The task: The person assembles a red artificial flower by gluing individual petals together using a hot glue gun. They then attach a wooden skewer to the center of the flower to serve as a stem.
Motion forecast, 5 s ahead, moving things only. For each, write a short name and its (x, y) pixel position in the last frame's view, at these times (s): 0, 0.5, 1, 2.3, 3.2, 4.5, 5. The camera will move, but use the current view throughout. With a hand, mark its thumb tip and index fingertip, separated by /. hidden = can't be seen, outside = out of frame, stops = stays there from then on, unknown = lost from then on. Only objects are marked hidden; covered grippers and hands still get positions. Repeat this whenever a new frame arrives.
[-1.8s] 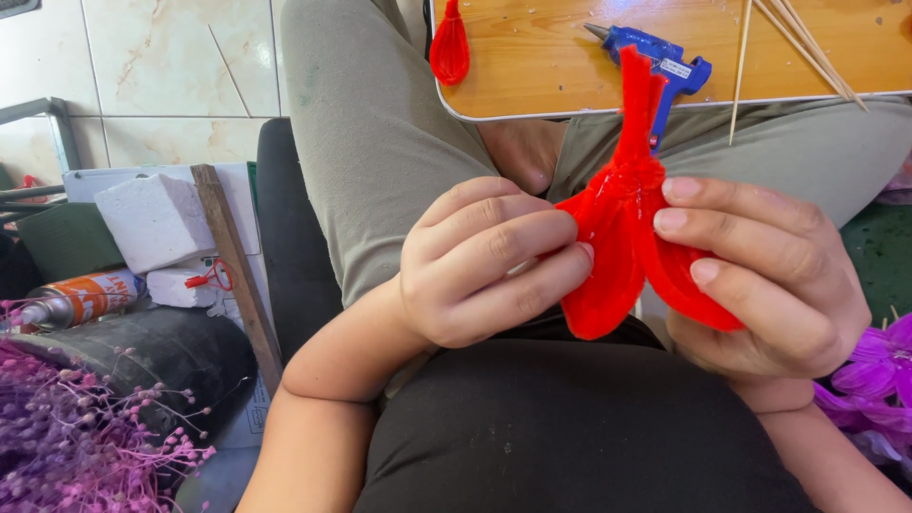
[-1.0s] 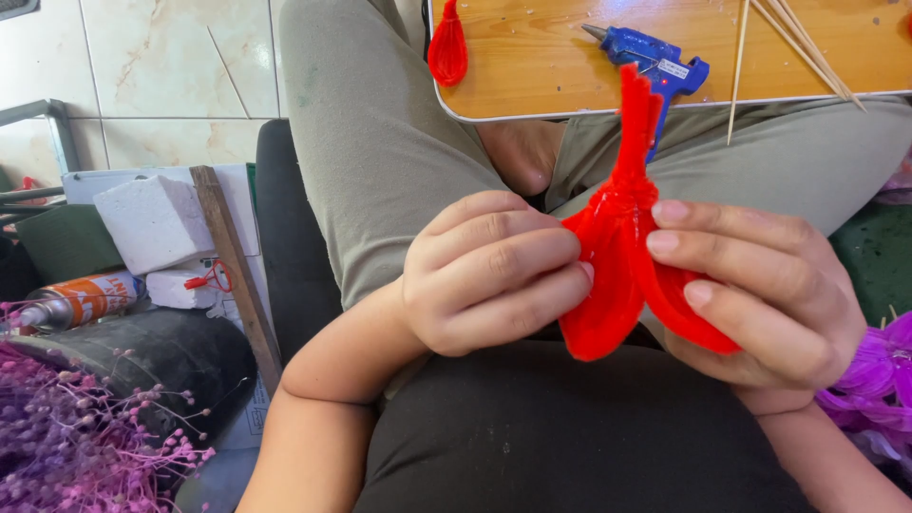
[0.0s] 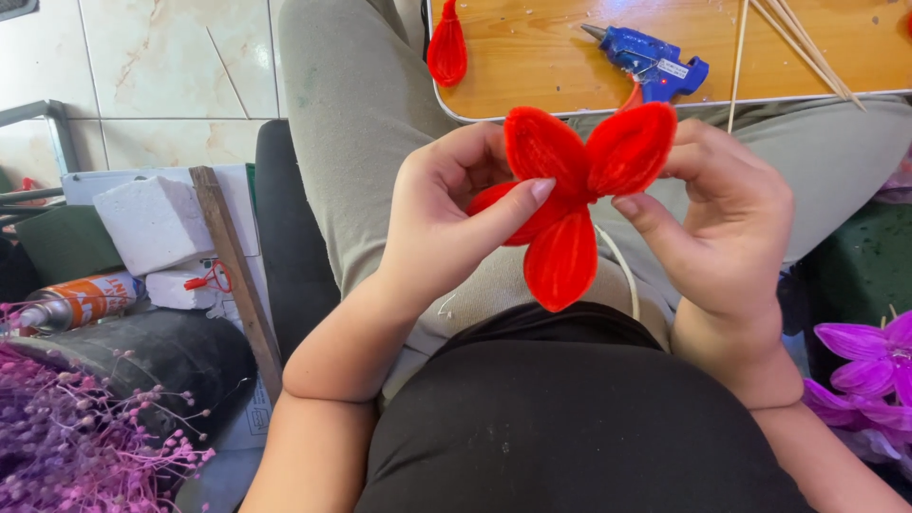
red pipe-cleaner flower: (581, 192) (585, 200) (585, 197) (634, 270) (614, 226) (624, 252) (625, 249)
left hand: (545, 182)/(538, 179) (547, 188)/(546, 181) (573, 204)/(568, 161) (583, 285)/(607, 296) (559, 256)/(591, 245) (577, 275)/(603, 269) (573, 276)/(604, 267)
right hand: (608, 189)/(632, 178) (608, 204)/(630, 178) (617, 183)/(637, 171) (661, 250)/(673, 250) (616, 242)/(651, 216) (614, 271)/(648, 237) (625, 270)/(646, 234)

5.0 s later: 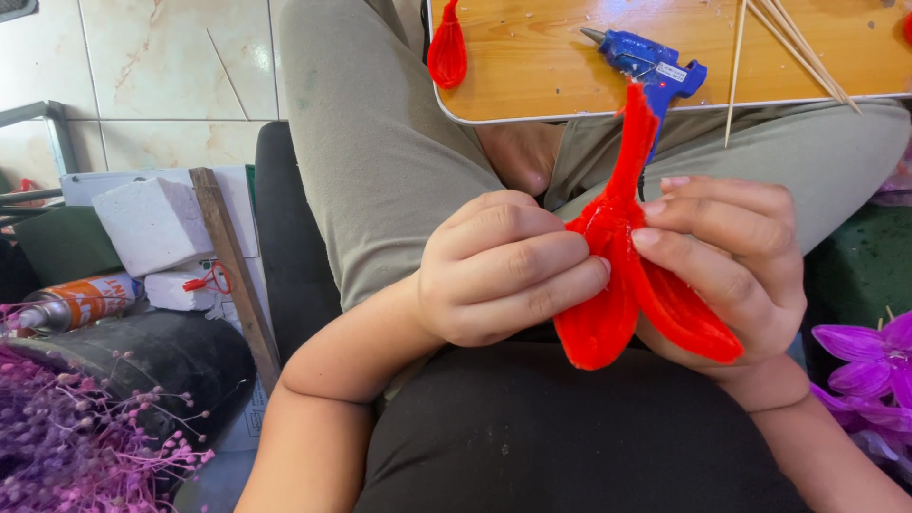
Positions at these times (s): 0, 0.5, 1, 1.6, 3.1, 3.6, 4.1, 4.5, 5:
red pipe-cleaner flower: (621, 251) (592, 198) (561, 179) (626, 180) (538, 154) (549, 169) (556, 172) (562, 183) (560, 179)
blue hot glue gun: (651, 68) (651, 68) (651, 68) (651, 68) (651, 68) (744, 71) (756, 264) (733, 259) (740, 258)
left hand: (570, 277)/(601, 269) (553, 200)/(573, 188) (546, 166)/(550, 145) (512, 207)/(566, 148) (541, 191)/(516, 166) (559, 216)/(542, 172) (548, 220)/(531, 174) (560, 228)/(542, 175) (560, 228)/(539, 177)
right hand: (622, 271)/(643, 236) (614, 194)/(624, 181) (582, 203)/(587, 163) (601, 202)/(620, 149) (671, 129)/(684, 140) (703, 148)/(699, 100) (753, 298)/(765, 245) (731, 297)/(700, 262) (726, 299)/(696, 268)

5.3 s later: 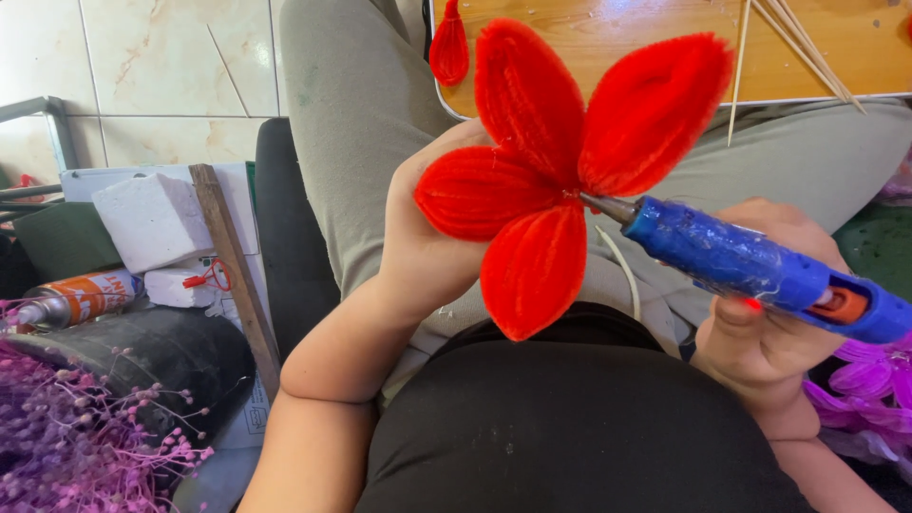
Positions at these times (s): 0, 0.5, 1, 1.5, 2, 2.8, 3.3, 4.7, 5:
red pipe-cleaner flower: (561, 178) (562, 160) (511, 121) (540, 130) (529, 123) (572, 138) (582, 152) (606, 187) (600, 178)
blue hot glue gun: (744, 259) (744, 257) (710, 79) (623, 42) stops
wooden skewer with beaded tip: (740, 71) (740, 71) (740, 71) (740, 71) (765, 23) (619, 206) (599, 197) (612, 206) (604, 198)
left hand: (557, 222)/(536, 172) (557, 218)/(538, 172) (542, 171)/(510, 139) (551, 174)/(530, 157) (551, 168)/(522, 142) (567, 188)/(549, 151) (572, 207)/(559, 163) (586, 221)/(572, 179) (578, 215)/(565, 175)
right hand: (729, 295)/(708, 262) (724, 292)/(713, 253) (695, 116)/(656, 123) (689, 124)/(683, 111) (752, 63)/(751, 66) (602, 228)/(602, 235) (602, 214)/(602, 216) stops

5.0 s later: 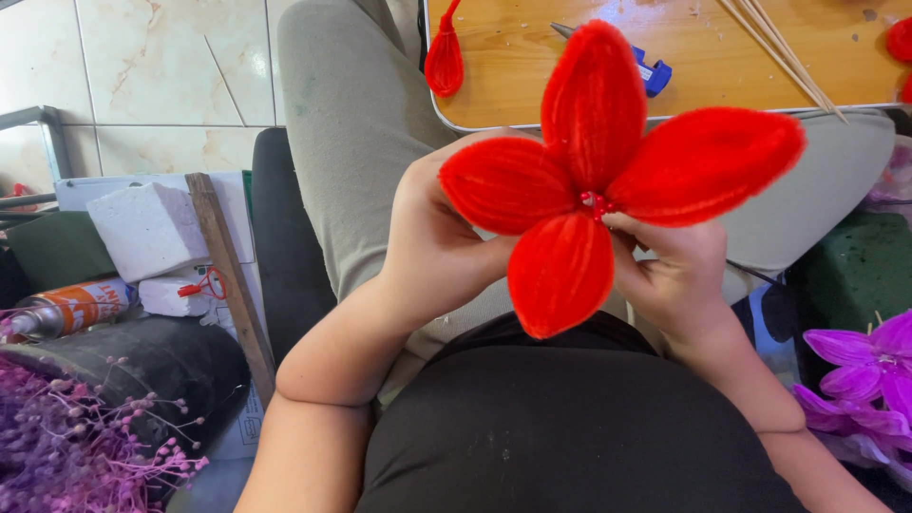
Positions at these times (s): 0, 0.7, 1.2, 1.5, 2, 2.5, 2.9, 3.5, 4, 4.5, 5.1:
red pipe-cleaner flower: (593, 188) (621, 238) (616, 238) (609, 213) (492, 112) (479, 111) (513, 118) (536, 130) (533, 130) (530, 129) (393, 64)
blue hot glue gun: (648, 73) (648, 73) (648, 73) (648, 73) (625, 77) (687, 78) (780, 191) (736, 199) (737, 198) (720, 201) (652, 68)
wooden skewer with beaded tip: (597, 208) (626, 258) (622, 252) (615, 227) (555, 179) (550, 200) (582, 220) (596, 239) (597, 238) (603, 238) (472, 119)
left hand: (572, 225)/(559, 187) (593, 273)/(591, 235) (593, 265)/(588, 239) (584, 247)/(575, 214) (511, 175)/(500, 172) (501, 172)/(504, 191) (519, 188)/(516, 163) (529, 197)/(527, 185) (533, 199)/(531, 172) (528, 192)/(525, 163) (428, 114)/(397, 88)
right hand: (598, 223)/(598, 221) (623, 267)/(668, 202) (621, 276)/(670, 196) (622, 228)/(647, 194) (622, 133)/(618, 155) (667, 152)/(656, 115) (777, 246)/(741, 212) (725, 253)/(702, 233) (727, 251)/(703, 237) (717, 252)/(698, 236) (648, 115)/(644, 95)

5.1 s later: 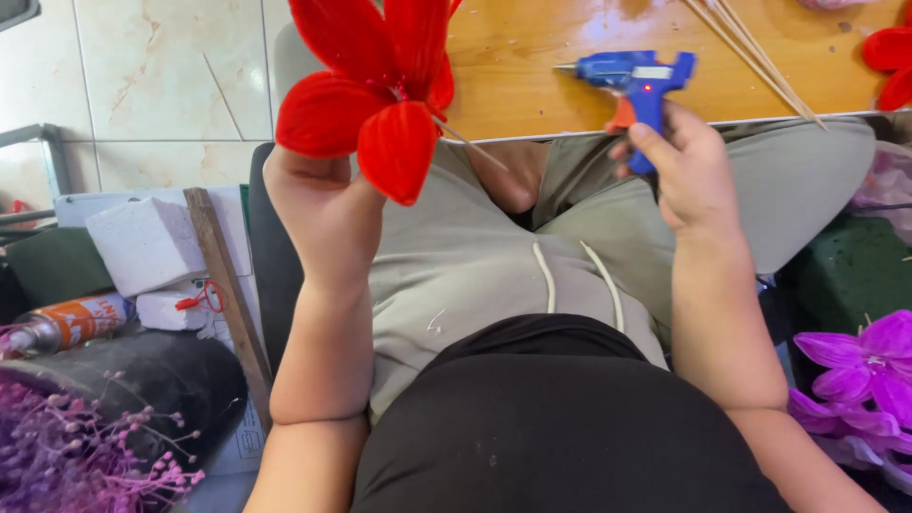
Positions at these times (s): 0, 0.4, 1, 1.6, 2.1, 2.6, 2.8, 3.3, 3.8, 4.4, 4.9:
red pipe-cleaner flower: (382, 86) (415, 76) (430, 97) (596, 26) (671, 55) (666, 55) (699, 85) (708, 91) stops
blue hot glue gun: (636, 83) (630, 81) (630, 81) (630, 81) (649, 105) (642, 101) (611, 70) (601, 69) (581, 74) stops
wooden skewer with beaded tip: (459, 137) (487, 140) (504, 176) (636, 141) (606, 175) (599, 176) (613, 191) stops
translucent glue stick: hidden hidden hidden (788, 100) (766, 96) (765, 90) (786, 88) (744, 61) (691, 37) (661, 34) (647, 36)
left hand: (417, 132)/(386, 108) (444, 124)/(414, 102) (458, 145)/(438, 135) (599, 77)/(597, 49) (638, 90)/(639, 88) (641, 88)/(642, 88) (674, 110)/(672, 109) (677, 114)/(675, 114) stops
right hand: (634, 128)/(629, 108) outside outside (857, 107)/(853, 112) (828, 101)/(828, 103) (825, 95)/(826, 96) (819, 91)/(820, 93) (786, 53)/(843, 36) (767, 10)/(766, 9) (713, 7)/(694, 19) (687, 10)/(677, 20)

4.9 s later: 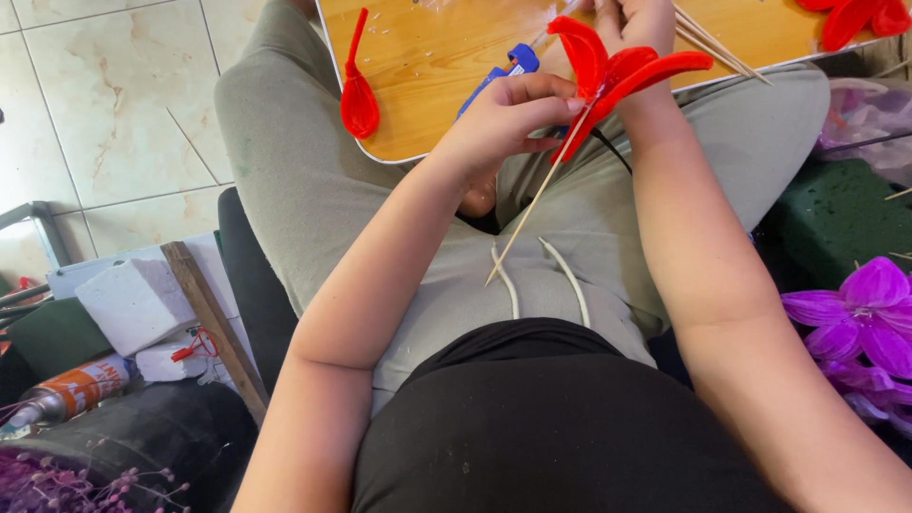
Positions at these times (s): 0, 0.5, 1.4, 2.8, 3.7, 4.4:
red pipe-cleaner flower: (608, 76) (614, 72) (406, 29) (670, 85) (308, 61) (268, 69)
blue hot glue gun: (494, 78) (498, 76) (517, 99) (500, 55) (627, 87) (607, 134)
wooden skewer with beaded tip: (539, 192) (541, 190) (383, 174) (533, 250) (346, 182) (315, 181)
translucent glue stick: (556, 23) (553, 25) (676, 41) (740, 163) (801, 187) (792, 126)
left hand: (577, 106)/(583, 105) (582, 106)/(583, 104) (383, 53)/(401, 48) (601, 144)/(636, 121) (283, 87)/(300, 58) (230, 81)/(241, 38)
right hand: outside/(582, 2) (605, 19)/(611, 35) (539, 151)/(566, 104) (578, 135)/(599, 79) (631, 154)/(654, 79) (694, 97)/(625, 46)

